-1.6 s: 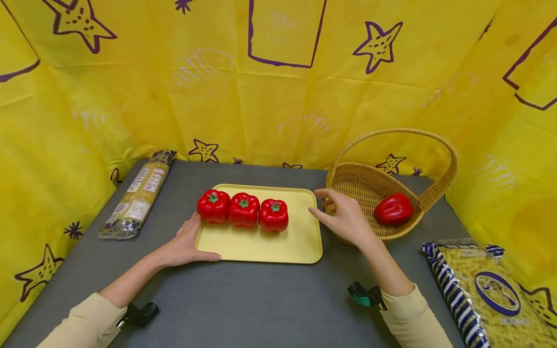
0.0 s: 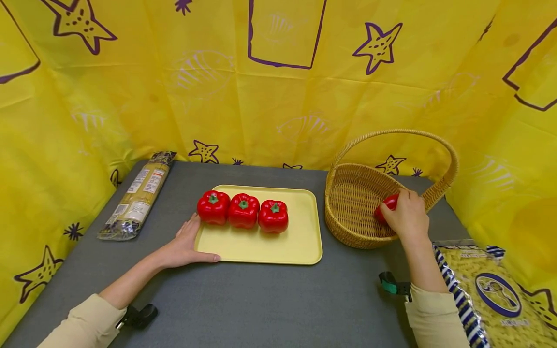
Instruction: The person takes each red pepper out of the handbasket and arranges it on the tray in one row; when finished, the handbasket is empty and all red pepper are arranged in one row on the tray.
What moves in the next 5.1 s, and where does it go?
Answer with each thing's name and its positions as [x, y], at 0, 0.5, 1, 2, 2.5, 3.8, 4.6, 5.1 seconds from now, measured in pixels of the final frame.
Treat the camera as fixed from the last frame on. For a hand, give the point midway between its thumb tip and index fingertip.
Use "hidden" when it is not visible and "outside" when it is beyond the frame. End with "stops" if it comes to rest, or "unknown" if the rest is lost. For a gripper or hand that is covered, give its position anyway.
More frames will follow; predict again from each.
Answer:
red bell pepper: [391, 210] [389, 209] [377, 208] [371, 207] [366, 208] [350, 202] [321, 209] [311, 214]
right hand: [391, 201] [390, 204] [380, 199] [373, 201] [368, 201] [347, 195] [313, 205] [303, 212]

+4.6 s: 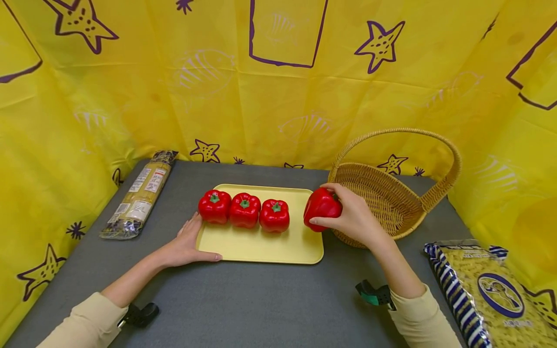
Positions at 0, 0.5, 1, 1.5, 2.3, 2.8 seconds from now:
red bell pepper: [322, 209] [312, 213] [309, 214] [305, 215] [304, 216] hidden
right hand: [314, 205] [304, 212] [302, 213] stops

